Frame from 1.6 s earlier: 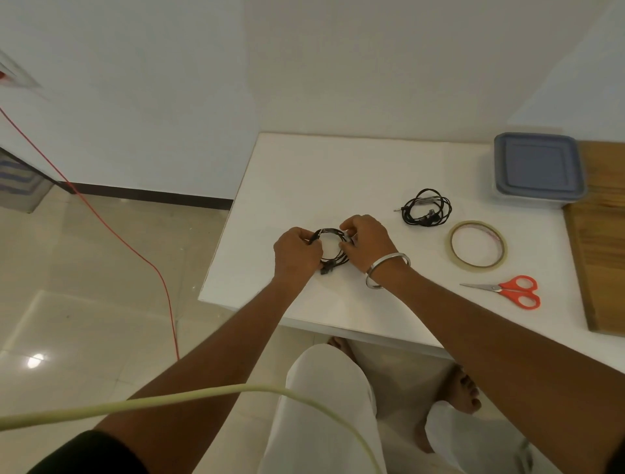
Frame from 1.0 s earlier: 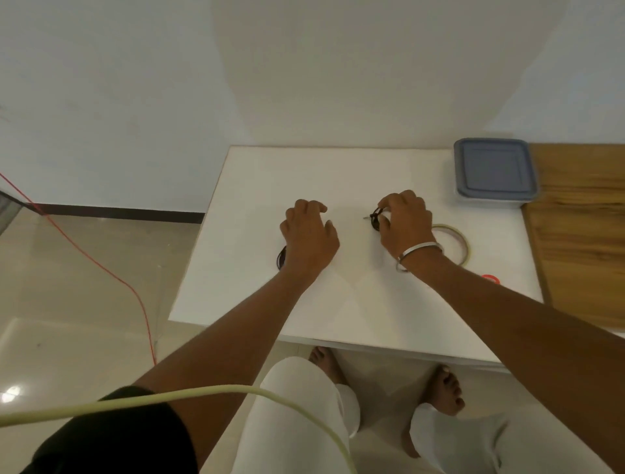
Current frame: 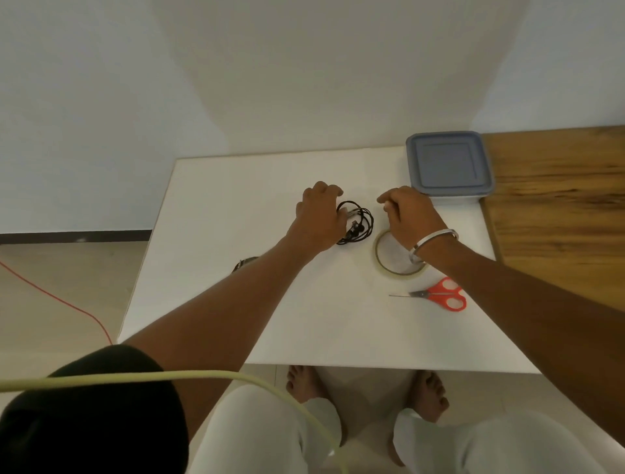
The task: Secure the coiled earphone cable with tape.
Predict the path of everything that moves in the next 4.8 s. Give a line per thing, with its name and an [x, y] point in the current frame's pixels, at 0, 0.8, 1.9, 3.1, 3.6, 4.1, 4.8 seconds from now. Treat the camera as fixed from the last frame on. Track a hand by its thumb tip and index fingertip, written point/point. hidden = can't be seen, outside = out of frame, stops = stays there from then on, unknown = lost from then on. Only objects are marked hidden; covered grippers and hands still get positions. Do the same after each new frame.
roll of clear tape: [399, 253] [399, 247] [396, 263] [399, 271] [390, 281] [381, 294] [367, 296]
left hand: [343, 209]/[340, 193] [396, 231]/[393, 226] [394, 261]/[389, 234] [366, 230]/[373, 230] [351, 243]/[378, 241] [380, 266]/[381, 238] [374, 273]/[378, 244]
right hand: [390, 203]/[383, 200] [411, 225]/[397, 217] [402, 234]/[398, 226] [403, 271]/[400, 270] [396, 293]/[389, 301] [408, 283]/[399, 281] [443, 304]/[457, 300]

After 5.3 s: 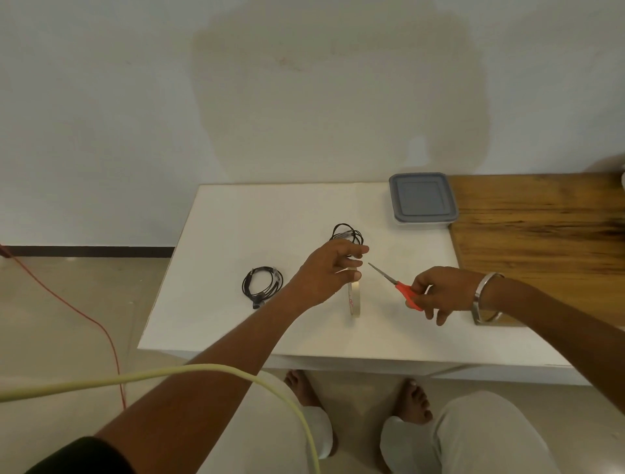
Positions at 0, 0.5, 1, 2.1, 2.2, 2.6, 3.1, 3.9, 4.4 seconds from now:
orange-handled scissors: [401, 287] [394, 280] [390, 269] [386, 260] [386, 260] [386, 256] [386, 253] [389, 255] [420, 263]
left hand: [356, 276]/[365, 251] [358, 273]/[370, 247] [360, 271]/[374, 244] [357, 262]/[369, 237] [357, 261]/[370, 236] [358, 258]/[368, 235] [362, 260]/[365, 234] [367, 265]/[372, 236] [359, 265]/[363, 233]
right hand: [405, 301]/[411, 305] [396, 297]/[409, 289] [396, 284]/[405, 273] [393, 271]/[400, 258] [392, 270]/[399, 257] [393, 265]/[402, 253] [392, 257]/[401, 247] [398, 260]/[402, 251] [424, 265]/[438, 265]

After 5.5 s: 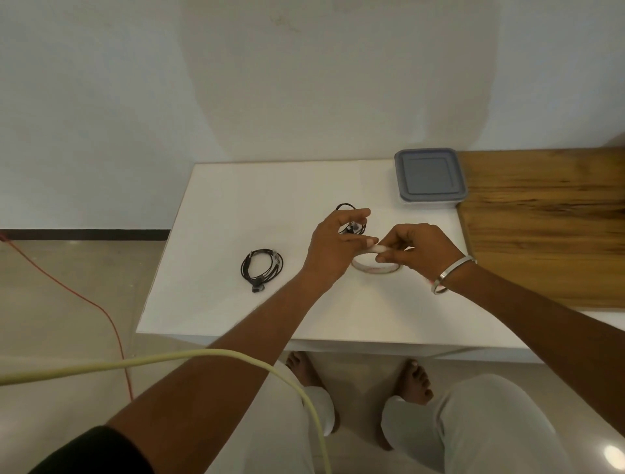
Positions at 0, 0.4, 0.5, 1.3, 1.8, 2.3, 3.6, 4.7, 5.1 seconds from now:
roll of clear tape: [377, 259] [390, 247] [390, 248] [404, 254] [397, 271] [391, 290] stops
left hand: [373, 242]/[369, 213] [373, 245]/[359, 218] [374, 246]/[359, 220] [377, 263]/[360, 246] [368, 271]/[352, 250] [362, 278]/[360, 247] [333, 255]/[334, 213] [373, 231]/[351, 223] [347, 228]/[345, 222]
right hand: [375, 258]/[380, 250] [375, 266]/[386, 257] [375, 267]/[386, 259] [376, 275]/[385, 262] [369, 291]/[371, 275] [358, 296]/[369, 286] [344, 229]/[342, 225] [408, 214]/[405, 213] [410, 216]/[407, 215]

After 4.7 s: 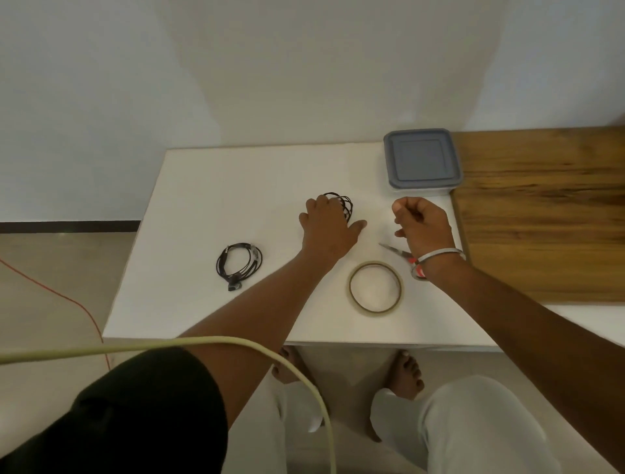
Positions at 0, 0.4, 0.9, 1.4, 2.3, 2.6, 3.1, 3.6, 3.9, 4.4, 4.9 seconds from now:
coiled black earphones: [335, 208] [334, 209] [337, 219] [323, 248] [331, 253] [333, 254] [330, 256] [330, 255] [331, 256] [332, 258] [334, 263]
left hand: [361, 221]/[337, 213] [332, 219]/[330, 212] [338, 226]/[334, 232] [334, 229]/[335, 240] [333, 232]/[329, 243] [333, 234]/[332, 244] [332, 234]/[331, 245] [326, 234]/[329, 246] [328, 234]/[327, 246] [330, 237]/[322, 248] [333, 240]/[324, 251]
right hand: [397, 203]/[394, 202] [400, 205]/[396, 204] [372, 207]/[367, 207] [342, 205]/[339, 211] [345, 221]/[344, 227] [344, 223]/[343, 228] [335, 234]/[337, 230] [333, 234]/[346, 225] [336, 236]/[337, 233] [337, 242]/[335, 241] [348, 252]/[337, 250]

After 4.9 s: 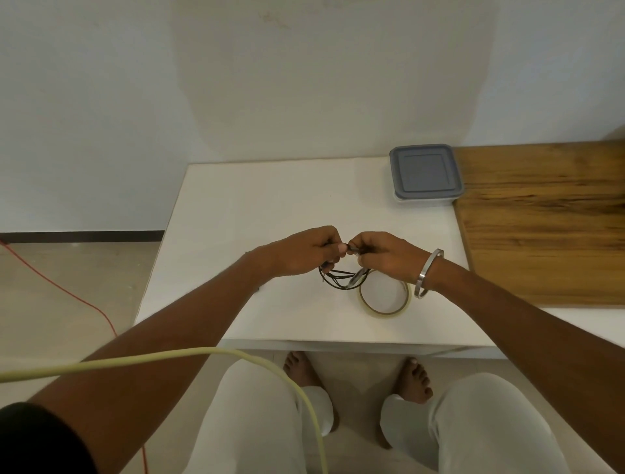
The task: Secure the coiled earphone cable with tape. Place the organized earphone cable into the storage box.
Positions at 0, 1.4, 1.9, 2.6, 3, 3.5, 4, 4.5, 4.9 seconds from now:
coiled black earphones: [345, 267] [343, 265] [338, 264] [308, 265] stops
clear plastic storage box: [425, 184] [425, 184] [425, 184] [425, 184] [425, 184] [421, 182] [396, 191] [336, 217] [328, 221]
gray-blue square lid: [426, 172] [426, 172] [426, 172] [426, 172] [426, 172] [424, 171] [399, 180] [338, 205] [328, 211]
left hand: [344, 246]/[336, 256] [342, 243]/[340, 256] [335, 242]/[333, 254] [303, 244]/[300, 237] [347, 210]/[341, 194] [392, 187]/[375, 176] [370, 200]/[364, 187] [307, 228]/[306, 212] [294, 242]/[292, 222]
right hand: [358, 257]/[347, 255] [365, 260]/[353, 249] [342, 249]/[344, 238] [320, 239]/[322, 243] [390, 194]/[393, 182] [447, 188]/[455, 181] [426, 201]/[427, 192] [357, 225]/[365, 212] [324, 240]/[320, 225]

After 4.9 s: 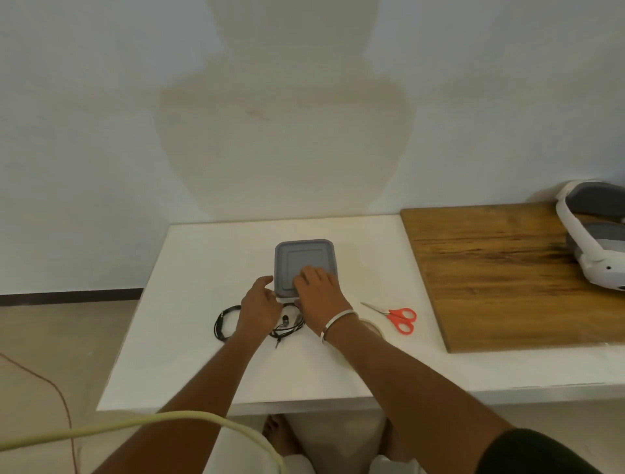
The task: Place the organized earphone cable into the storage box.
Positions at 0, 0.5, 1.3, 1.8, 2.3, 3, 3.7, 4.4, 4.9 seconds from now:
coiled black cable: [232, 324] [232, 324] [232, 324] [232, 324] [236, 325] [238, 330] [294, 257] [307, 281] [304, 281]
coiled black earphones: [285, 321] [285, 321] [285, 321] [285, 321] [285, 321] [285, 321] [285, 333] [291, 339] [313, 310]
gray-blue square lid: [306, 268] [307, 267] [307, 266] [374, 241] [383, 264] [375, 265] stops
left hand: [274, 299]/[272, 279] [272, 303]/[274, 292] [273, 302]/[273, 294] [273, 300]/[273, 293] [237, 316]/[233, 305] [228, 309]/[235, 309] [279, 244]/[287, 239] [280, 275]/[289, 273] [280, 276]/[286, 268]
right hand: [303, 296]/[298, 282] [303, 293]/[295, 283] [292, 291]/[292, 279] [407, 228]/[407, 231] [407, 278]/[414, 282] [297, 311]/[312, 308] [297, 313]/[300, 313] [301, 318]/[302, 316] [323, 287]/[320, 282]

